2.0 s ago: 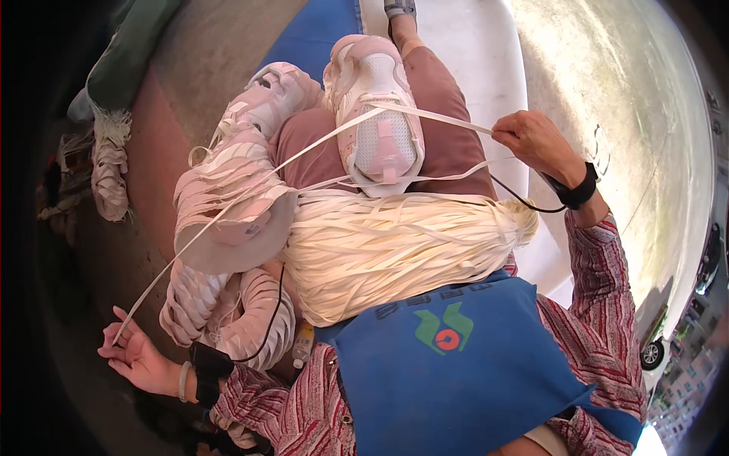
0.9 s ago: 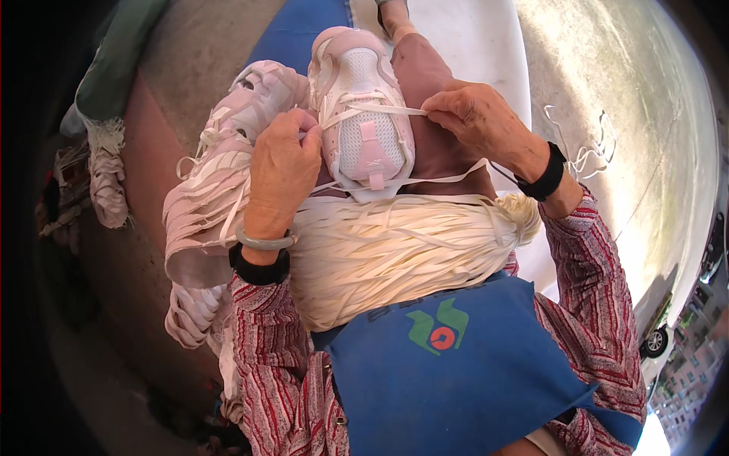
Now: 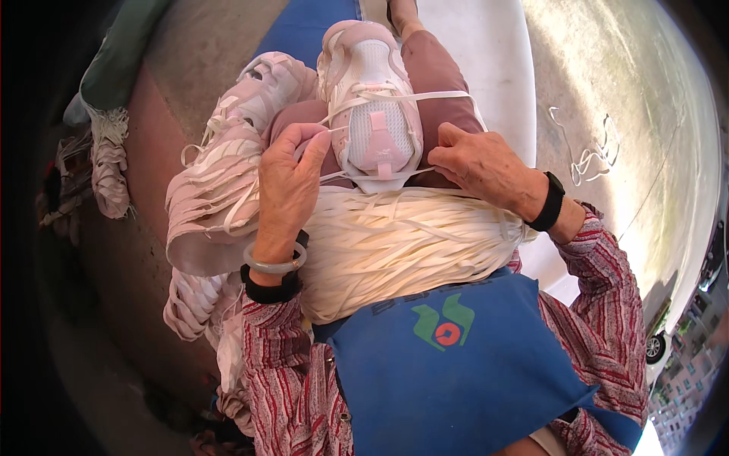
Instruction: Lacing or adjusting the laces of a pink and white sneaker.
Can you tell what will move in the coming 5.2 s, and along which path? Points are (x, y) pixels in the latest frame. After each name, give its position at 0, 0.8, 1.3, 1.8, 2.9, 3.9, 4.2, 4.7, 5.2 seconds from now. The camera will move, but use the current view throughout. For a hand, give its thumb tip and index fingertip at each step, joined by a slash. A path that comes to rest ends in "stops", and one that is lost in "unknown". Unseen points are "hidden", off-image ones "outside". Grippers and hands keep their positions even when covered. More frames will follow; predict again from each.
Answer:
flat white shoelace: (369, 97) (370, 99) (371, 97) (371, 99) (374, 95) (375, 92) (377, 90) (379, 88) (386, 85)
left hand: (323, 134)/(325, 134) (327, 114)/(325, 113) (330, 106)/(329, 108) (330, 102)/(330, 104) (337, 95)/(334, 97) (336, 97)/(330, 97) (347, 98)/(341, 99) (377, 103)/(354, 103) (387, 105)/(370, 105)
right hand: (443, 169)/(449, 163) (480, 146)/(483, 147) (442, 162)/(439, 153) (452, 145)/(446, 138) (419, 97)/(416, 92) (407, 119)/(419, 96) (415, 117)/(415, 103) (410, 116)/(418, 106) (428, 101)/(417, 96)

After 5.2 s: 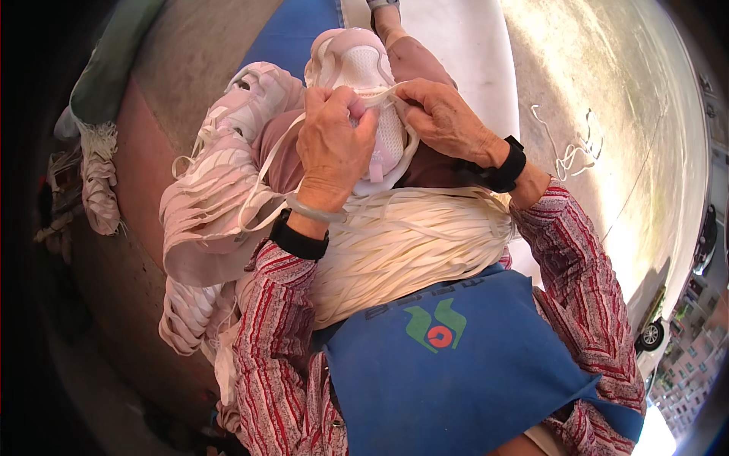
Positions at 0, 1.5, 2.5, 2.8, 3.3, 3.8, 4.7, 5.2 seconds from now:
pink and white sneaker upper: (362, 109) (337, 107) (349, 105) (352, 105) (351, 107) (349, 107) (343, 110) (352, 110)
flat white shoelace: (369, 95) (346, 100) (354, 95) (358, 93) (358, 93) (355, 93) (342, 104) (345, 108)
left hand: (371, 114)/(354, 115) (328, 118)/(319, 108) (322, 109)/(318, 106) (328, 101)/(323, 98) (326, 107)/(326, 102) (322, 112)/(323, 104) (355, 164)/(336, 166) (340, 147)/(349, 174)
right hand: (410, 108)/(399, 103) (336, 171)/(336, 157) (347, 115)/(354, 113) (345, 117)/(352, 113) (343, 117)/(345, 108) (345, 115)/(347, 107) (365, 125)/(372, 118) (403, 206)/(415, 213)

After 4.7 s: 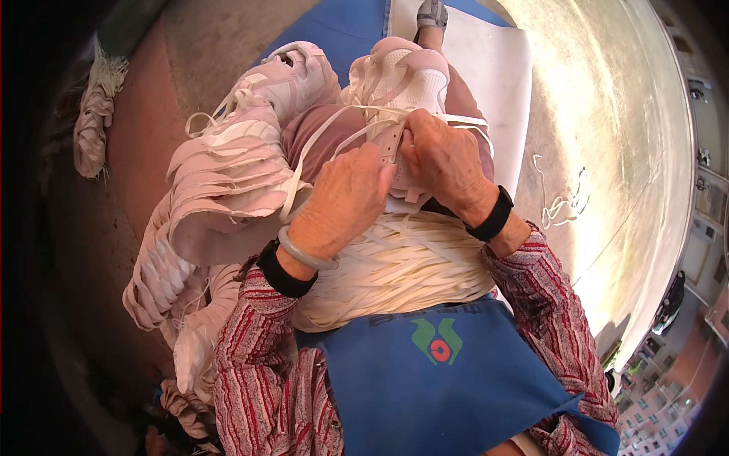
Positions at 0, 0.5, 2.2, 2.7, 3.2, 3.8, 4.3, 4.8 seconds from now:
pink and white sneaker upper: (400, 119) (409, 121) (412, 126) (424, 128) (418, 126) (405, 123) stops
flat white shoelace: (395, 112) (410, 119) (431, 121) (449, 127) (427, 122) (414, 119) (421, 120) (422, 124)
left hand: (392, 173)/(373, 170) (391, 154)/(384, 181) (384, 115)/(383, 114) (410, 136)/(401, 157) (403, 140)/(404, 110) (386, 159)/(410, 123) (398, 157)/(387, 155) (447, 240)/(432, 239)
right hand: (410, 139)/(419, 134) (445, 225)/(452, 233) (444, 259)/(429, 259) (434, 274)/(435, 267) (455, 131)/(460, 124) (441, 135)/(438, 137) (447, 134)/(454, 131) (451, 175)/(445, 171)

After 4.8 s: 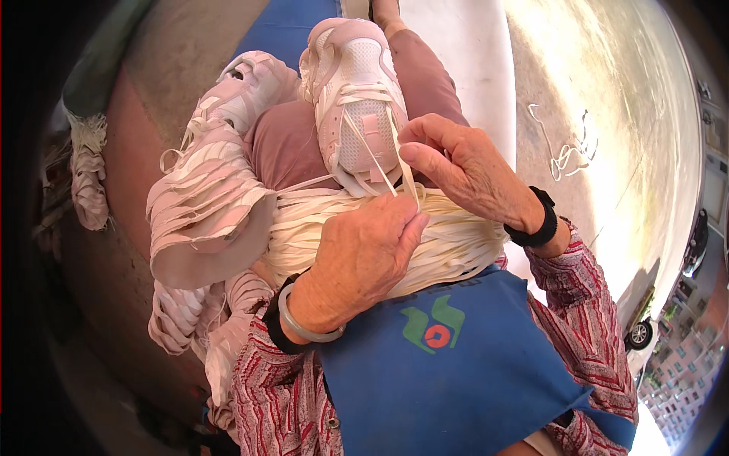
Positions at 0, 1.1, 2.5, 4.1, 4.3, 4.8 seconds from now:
flat white shoelace: (366, 100) (374, 100) (383, 106) (374, 105) stops
left hand: (422, 221)/(406, 222) (380, 124)/(392, 141) (79, 362)/(80, 359) (311, 156)/(308, 151) (289, 141)/(289, 142) (292, 143)/(298, 132)
right hand: (410, 148)/(407, 144) (398, 262)/(397, 248) (473, 106)/(472, 123) (430, 168)/(432, 162) (450, 156)/(453, 153) (437, 161)/(433, 153)

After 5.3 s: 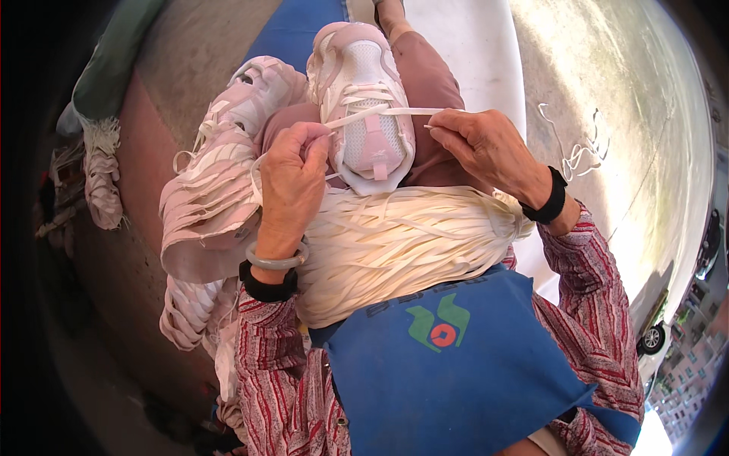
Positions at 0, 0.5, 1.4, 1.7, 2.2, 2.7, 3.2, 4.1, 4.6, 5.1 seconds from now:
left hand: (324, 139)/(328, 140) (320, 123)/(325, 116) (335, 113)/(333, 110) (331, 118)/(328, 116) (334, 111)/(332, 110) (344, 140)/(331, 109) (331, 135)/(332, 109) (343, 139)/(334, 115) (400, 215)/(399, 210) (355, 162)/(354, 165)
right hand: (440, 134)/(437, 130) (421, 110)/(416, 108) (408, 105)/(410, 118) (412, 109)/(417, 103) (411, 130)/(410, 114) (409, 130)/(401, 113) (392, 122)/(393, 115) (365, 130)/(378, 130) (411, 166)/(430, 164) (408, 120)/(399, 109)

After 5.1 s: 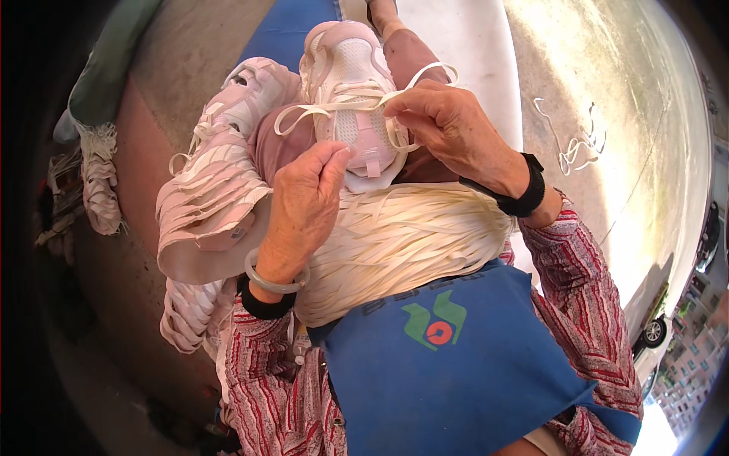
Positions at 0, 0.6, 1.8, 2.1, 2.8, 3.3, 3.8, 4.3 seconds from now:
left hand: (348, 160)/(347, 163) (343, 137)/(341, 130) (340, 124)/(338, 123) (350, 125)/(350, 116) (349, 122)/(347, 115) (381, 140)/(387, 122) (490, 226)/(495, 215) (444, 213)/(455, 188)
right hand: (398, 117)/(389, 106) (385, 124)/(384, 115) (380, 122)/(378, 114) (380, 122)/(377, 114) (377, 124)/(376, 116) (418, 132)/(418, 130) (425, 114)/(407, 111) (384, 131)/(401, 126)

